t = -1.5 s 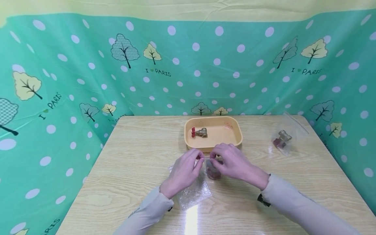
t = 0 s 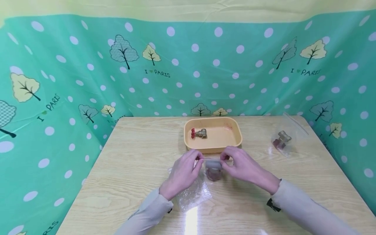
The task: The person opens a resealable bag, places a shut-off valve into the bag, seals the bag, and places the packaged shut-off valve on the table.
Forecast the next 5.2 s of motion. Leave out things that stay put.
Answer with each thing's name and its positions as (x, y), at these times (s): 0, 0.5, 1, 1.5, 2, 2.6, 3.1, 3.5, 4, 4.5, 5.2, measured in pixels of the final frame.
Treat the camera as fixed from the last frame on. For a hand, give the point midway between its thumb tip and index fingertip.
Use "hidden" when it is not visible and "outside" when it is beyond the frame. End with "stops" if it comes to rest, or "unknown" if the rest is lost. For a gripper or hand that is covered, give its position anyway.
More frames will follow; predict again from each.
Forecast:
right hand: (220, 164) (223, 164) (225, 163) (228, 164) (221, 163) (214, 163) (214, 163) (213, 164) (214, 164) (215, 165) (217, 164)

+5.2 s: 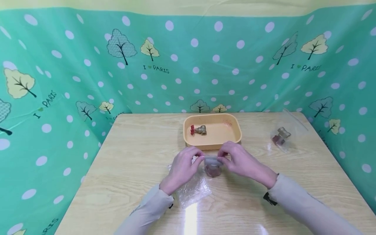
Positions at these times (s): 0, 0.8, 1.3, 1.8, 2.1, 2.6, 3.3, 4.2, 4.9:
clear bag containing a gray valve with red handwheel: (213, 166) (213, 166) (214, 165) (217, 163) (221, 160) (228, 157) (242, 154) (254, 145) (264, 139)
left hand: (203, 158) (200, 160) (197, 162) stops
right hand: (217, 161) (211, 161) (213, 160) (218, 157) (222, 156) (229, 153) (245, 148) (260, 138) (270, 131)

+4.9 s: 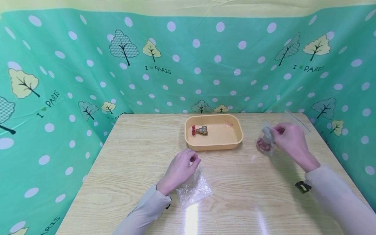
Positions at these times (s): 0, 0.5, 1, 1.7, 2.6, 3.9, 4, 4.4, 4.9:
empty clear resealable bag: (192, 184) (192, 184) (192, 184) (192, 184) (192, 181) (204, 179) (206, 180) (206, 181) (210, 180)
left hand: (197, 163) (197, 162) (198, 163) (194, 161) (187, 176) (206, 188) (207, 188) (209, 191) (211, 191)
right hand: (272, 132) (274, 129) (276, 130) (276, 130) (224, 177) (226, 170) (225, 169) (224, 166) (224, 166)

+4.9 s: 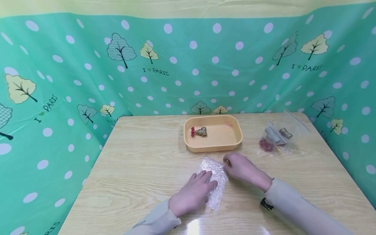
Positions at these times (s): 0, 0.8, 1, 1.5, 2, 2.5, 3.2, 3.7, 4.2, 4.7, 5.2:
empty clear resealable bag: (210, 182) (216, 180) (216, 174) (218, 172) (211, 168) (212, 167) (213, 167) (218, 165) (217, 163) (215, 164) (213, 164)
left hand: (210, 193) (212, 190) (214, 185) (218, 169) (215, 159) (211, 159) (202, 163) (213, 157) (219, 157) stops
right hand: (223, 167) (229, 169) (230, 167) (228, 165) (216, 165) (214, 161) (226, 160) (224, 159) (223, 157) (215, 163) (210, 163)

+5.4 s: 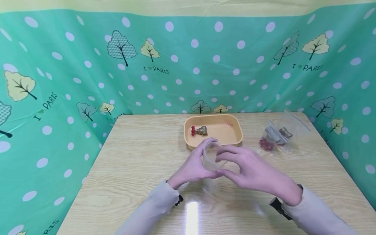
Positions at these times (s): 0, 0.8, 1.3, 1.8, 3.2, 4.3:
left hand: (219, 157) (216, 164) (217, 159) (216, 158) (213, 154) (211, 155)
right hand: (215, 167) (219, 169) (215, 173) (222, 161) (214, 117) (201, 127)

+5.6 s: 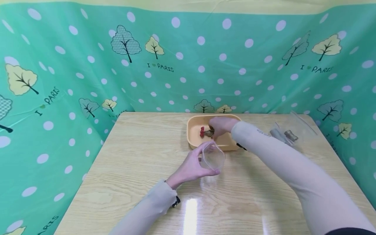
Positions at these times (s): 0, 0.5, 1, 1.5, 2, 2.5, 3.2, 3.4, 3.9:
brass shut-off valve with red handwheel: (208, 133) (213, 134) (214, 135) (215, 136) (216, 135) (218, 132) (223, 124) (224, 123) (228, 123)
right hand: (211, 137) (217, 137) (218, 137) (217, 137) (218, 137) (217, 132) (222, 123) (224, 122) (228, 122)

